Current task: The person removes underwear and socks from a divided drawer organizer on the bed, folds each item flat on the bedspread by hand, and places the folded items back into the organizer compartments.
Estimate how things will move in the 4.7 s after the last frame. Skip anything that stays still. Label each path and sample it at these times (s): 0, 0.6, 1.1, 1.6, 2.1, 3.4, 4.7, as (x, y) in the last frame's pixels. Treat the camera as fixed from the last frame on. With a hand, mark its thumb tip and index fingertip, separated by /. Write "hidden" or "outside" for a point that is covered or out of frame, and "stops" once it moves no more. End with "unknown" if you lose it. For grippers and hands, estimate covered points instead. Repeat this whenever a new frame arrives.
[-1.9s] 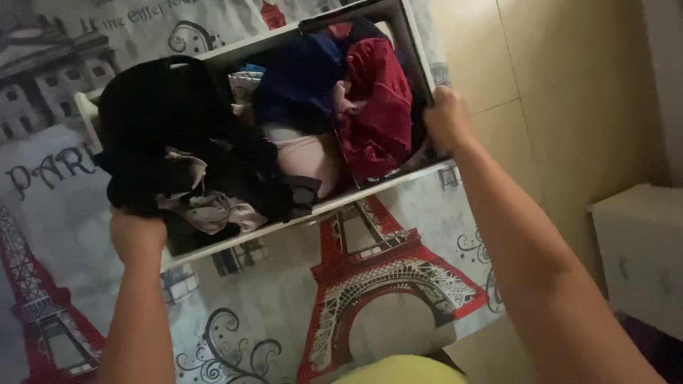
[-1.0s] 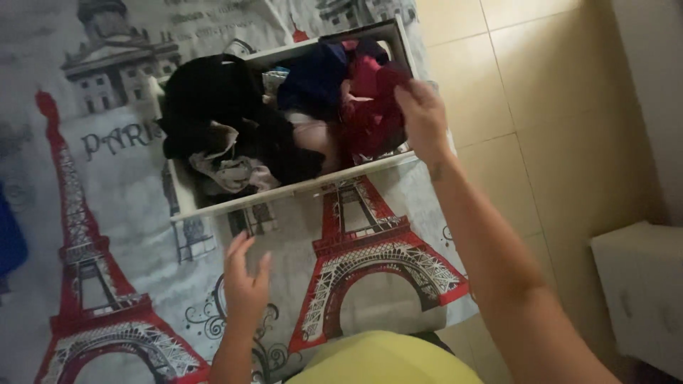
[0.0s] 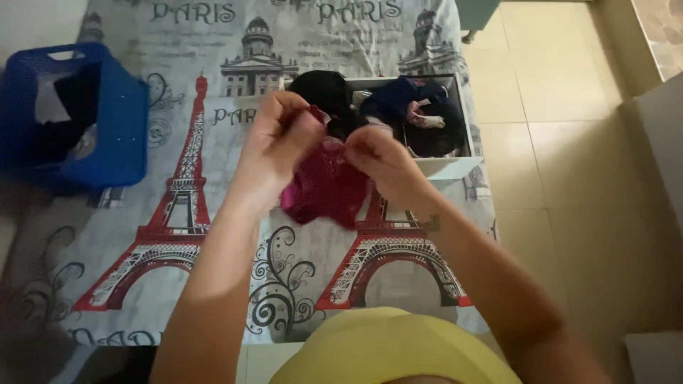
red lace underwear: (326, 181) (313, 122) (332, 122) (350, 198) (362, 229) (339, 194) (352, 215)
left hand: (303, 113)/(305, 112) (177, 122)/(189, 107) (182, 114)/(190, 110) (238, 199)/(240, 184) (283, 247)/(281, 241) (251, 185)/(253, 173) (301, 226)/(285, 236)
right hand: (350, 157)/(347, 153) (445, 74)/(437, 61) (476, 83)/(479, 86) (464, 169)/(459, 165) (445, 238)/(444, 226) (417, 196)/(415, 189) (408, 218)/(402, 196)

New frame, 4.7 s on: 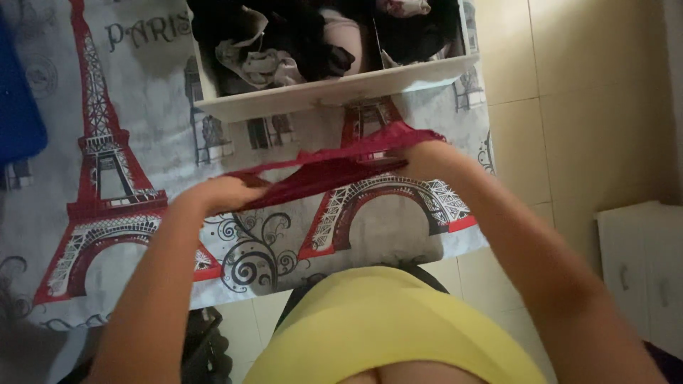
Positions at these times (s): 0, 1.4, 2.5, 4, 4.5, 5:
red lace underwear: (326, 169) (309, 150) (338, 168) (354, 168) (357, 166) (379, 157)
left hand: (265, 191)/(250, 202) (162, 162)/(174, 164) (185, 198)/(152, 196) (285, 175)/(282, 162) (290, 178)/(287, 163) (365, 177)/(364, 162)
right hand: (390, 174)/(382, 147) (459, 96)/(442, 88) (498, 161)/(501, 147) (369, 194)/(359, 190) (342, 196)/(342, 167) (417, 150)/(441, 138)

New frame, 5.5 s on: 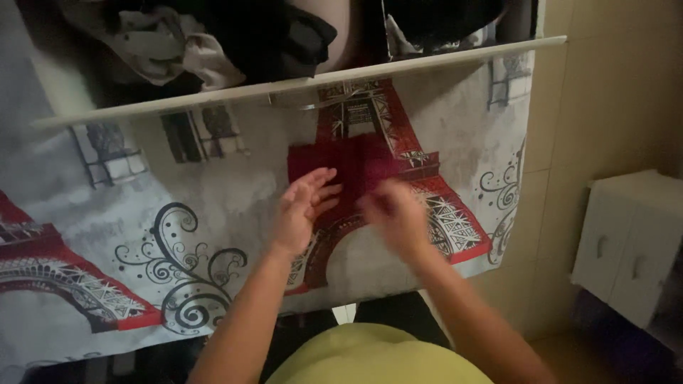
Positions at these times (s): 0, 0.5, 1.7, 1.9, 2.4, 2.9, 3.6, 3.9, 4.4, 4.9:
red lace underwear: (344, 173) (318, 179) outside (32, 117) outside (32, 100) stops
navy blue underwear: hidden hidden hidden hidden hidden outside outside outside (256, 93) (321, 172)
left hand: (306, 181)/(324, 170) (297, 194)/(289, 182) outside outside outside (27, 140)/outside (261, 132)/(242, 77) (301, 130)/(222, 25) outside (260, 240)/(248, 226)
right hand: (366, 204)/(377, 193) (327, 214)/(323, 182) (243, 181)/(243, 192) (249, 185)/(249, 201) (259, 187)/(259, 205) (257, 192)/(261, 199) outside outside outside (365, 231)/(368, 222)

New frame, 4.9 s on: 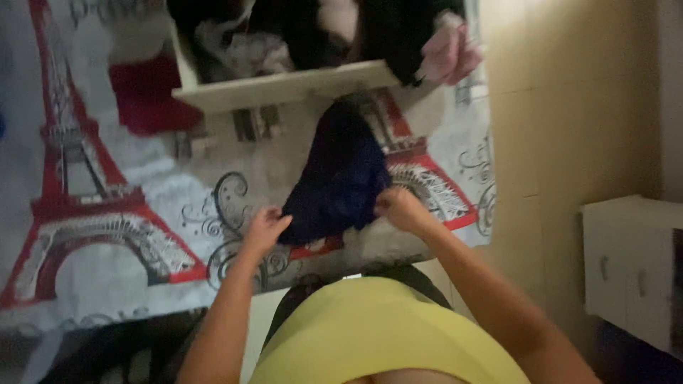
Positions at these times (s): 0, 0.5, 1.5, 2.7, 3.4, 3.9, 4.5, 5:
navy blue underwear: (339, 176) (332, 181) (257, 202) (310, 147) (335, 178) (335, 176) (337, 187) (336, 189)
left hand: (289, 221)/(278, 212) (280, 226)/(272, 225) (217, 222)/(164, 214) (142, 199)/(103, 190) (243, 173)/(245, 146) (293, 178)/(296, 164) (268, 166)/(250, 156) (253, 174)/(239, 173)
right hand: (378, 211)/(380, 206) (349, 186)/(342, 172) (305, 225)/(304, 200) (459, 166)/(478, 134) (418, 131)/(414, 125) (354, 241)/(336, 209) (358, 252)/(342, 237) (346, 230)/(340, 221)

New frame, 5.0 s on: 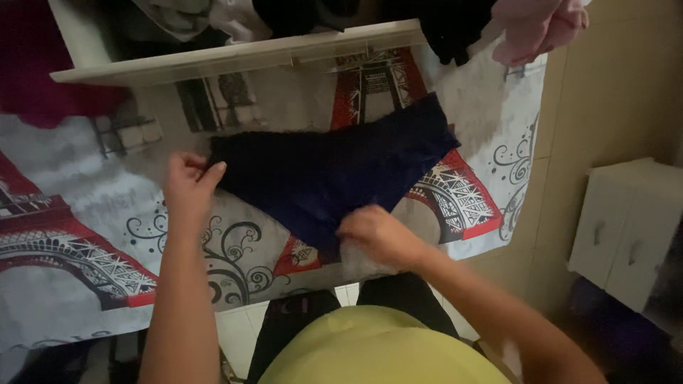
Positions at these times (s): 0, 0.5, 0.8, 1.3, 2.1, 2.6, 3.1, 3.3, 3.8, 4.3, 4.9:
navy blue underwear: (333, 173) (327, 165) (359, 157) (363, 154) (319, 159) (271, 185) outside outside outside (14, 45) (14, 45)
left hand: (221, 166)/(201, 164) (227, 176)/(217, 153) (291, 201)/(281, 160) (334, 179)/(332, 157) (297, 165)/(274, 155) (248, 188)/(245, 164) outside outside outside outside (256, 39)/outside
right hand: (351, 243)/(342, 231) (338, 163)/(337, 146) (321, 199)/(318, 163) (415, 144)/(444, 128) (327, 199)/(317, 169) (288, 172)/(300, 145) outside (7, 103)/(7, 59) (34, 101)/(5, 48) (98, 170)/(62, 138) outside

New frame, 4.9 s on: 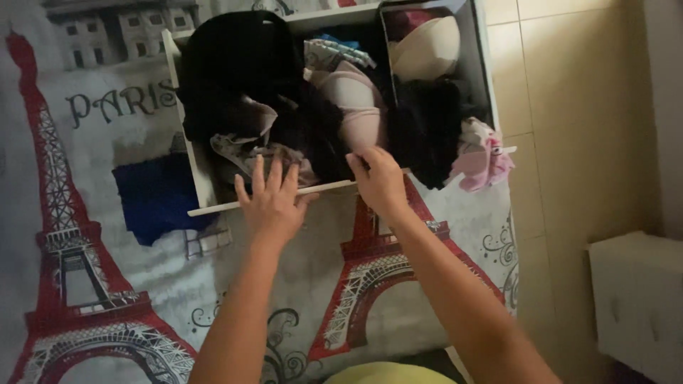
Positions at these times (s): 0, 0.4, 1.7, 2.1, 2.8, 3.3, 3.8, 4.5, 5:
black lace underwear: (329, 144) (359, 168) (320, 308) (357, 363) (386, 365) (334, 349) (295, 357) (256, 247) (311, 290)
left hand: (313, 193)/(293, 162) (304, 200)/(278, 163) outside outside outside/(363, 381) outside outside outside outside
right hand: (350, 160)/(357, 150) (451, 163)/(441, 170) (375, 363)/(365, 339) (454, 352)/(432, 334) outside outside/(473, 380) (626, 356)/(576, 349) (494, 294)/(496, 276) (531, 284)/(551, 256)

